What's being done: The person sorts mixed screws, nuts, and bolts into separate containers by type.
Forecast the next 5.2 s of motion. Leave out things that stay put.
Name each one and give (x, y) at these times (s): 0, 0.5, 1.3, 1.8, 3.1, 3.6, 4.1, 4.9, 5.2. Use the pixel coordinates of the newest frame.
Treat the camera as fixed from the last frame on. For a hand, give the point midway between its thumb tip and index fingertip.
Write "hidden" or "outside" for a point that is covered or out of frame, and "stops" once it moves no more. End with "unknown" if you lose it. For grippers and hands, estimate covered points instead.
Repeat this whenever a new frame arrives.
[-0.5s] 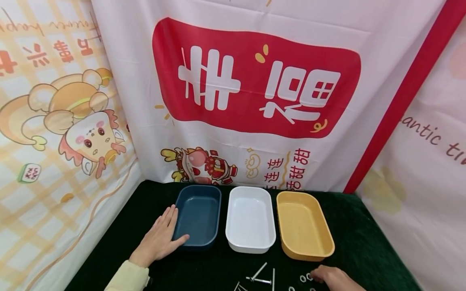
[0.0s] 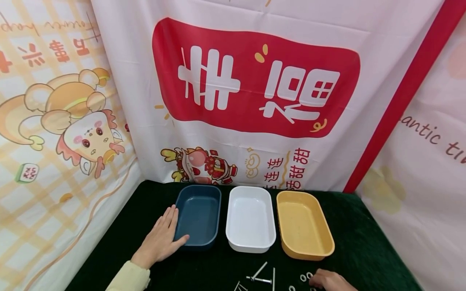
silver hex nut: hidden hidden (307, 279) (296, 256) (229, 212) (209, 216) (201, 218) (194, 222) (194, 222)

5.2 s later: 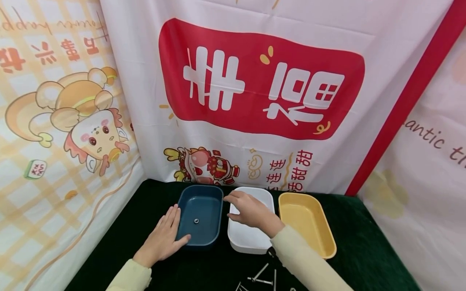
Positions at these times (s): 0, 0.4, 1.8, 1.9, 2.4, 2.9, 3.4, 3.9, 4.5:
right hand: (222, 208) (243, 215) (304, 264) (305, 266) (306, 273) (307, 278) (306, 279) (305, 280) (308, 282)

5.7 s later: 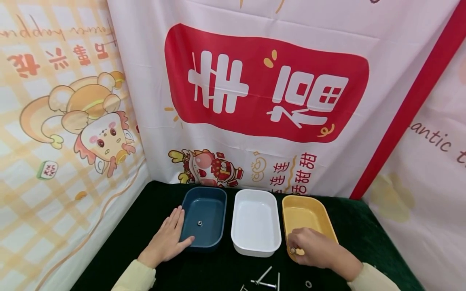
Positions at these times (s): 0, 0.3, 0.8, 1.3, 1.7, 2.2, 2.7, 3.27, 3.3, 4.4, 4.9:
silver hex nut: (293, 251) (280, 242) (258, 225) (240, 213) (226, 210) (218, 213) (216, 230) stops
right hand: (286, 253) (275, 244) (254, 227) (235, 214) (222, 211) (214, 214) (212, 208) (232, 212) (233, 213) (285, 251) (297, 266)

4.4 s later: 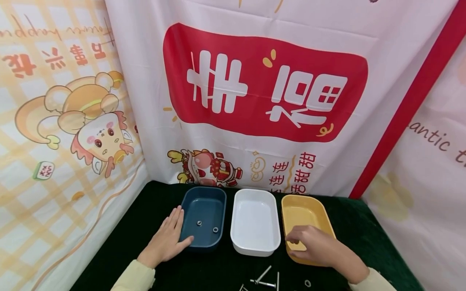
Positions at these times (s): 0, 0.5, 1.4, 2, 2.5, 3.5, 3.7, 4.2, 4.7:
silver hex nut: (307, 283) (307, 283) (307, 283) (308, 284) (308, 285) (302, 269) (295, 262) (271, 248) (249, 232)
right hand: (284, 250) (296, 265) (300, 284) (300, 289) (301, 290) (295, 271) (289, 264) (266, 251) (246, 233)

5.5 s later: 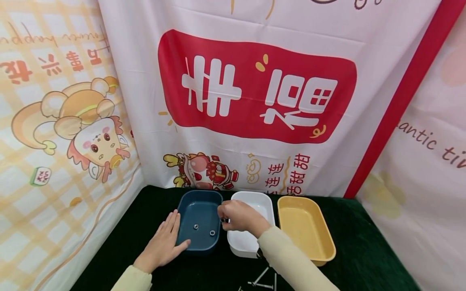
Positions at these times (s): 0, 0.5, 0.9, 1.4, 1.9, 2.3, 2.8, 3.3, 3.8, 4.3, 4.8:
silver hex nut: (223, 220) (215, 217) (213, 228) stops
right hand: (219, 222) (210, 219) (208, 212) (221, 211) (236, 227) (256, 241) (277, 268) outside outside outside (282, 282)

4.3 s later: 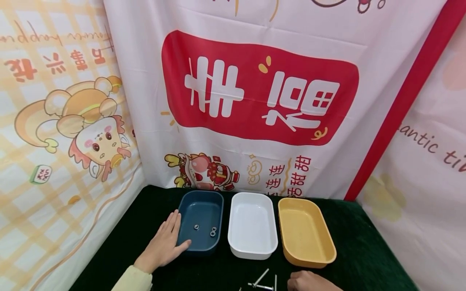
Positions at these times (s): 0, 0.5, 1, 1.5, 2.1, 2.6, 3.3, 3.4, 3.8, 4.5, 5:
silver hex nut: hidden (293, 280) (282, 255) (264, 233) (240, 222) (223, 216) (211, 223) (210, 222) (194, 238) hidden hidden
right hand: outside (282, 283) (274, 257) (260, 235) (237, 225) (219, 219) (206, 226) (205, 226) (200, 219) (223, 213) (244, 224)

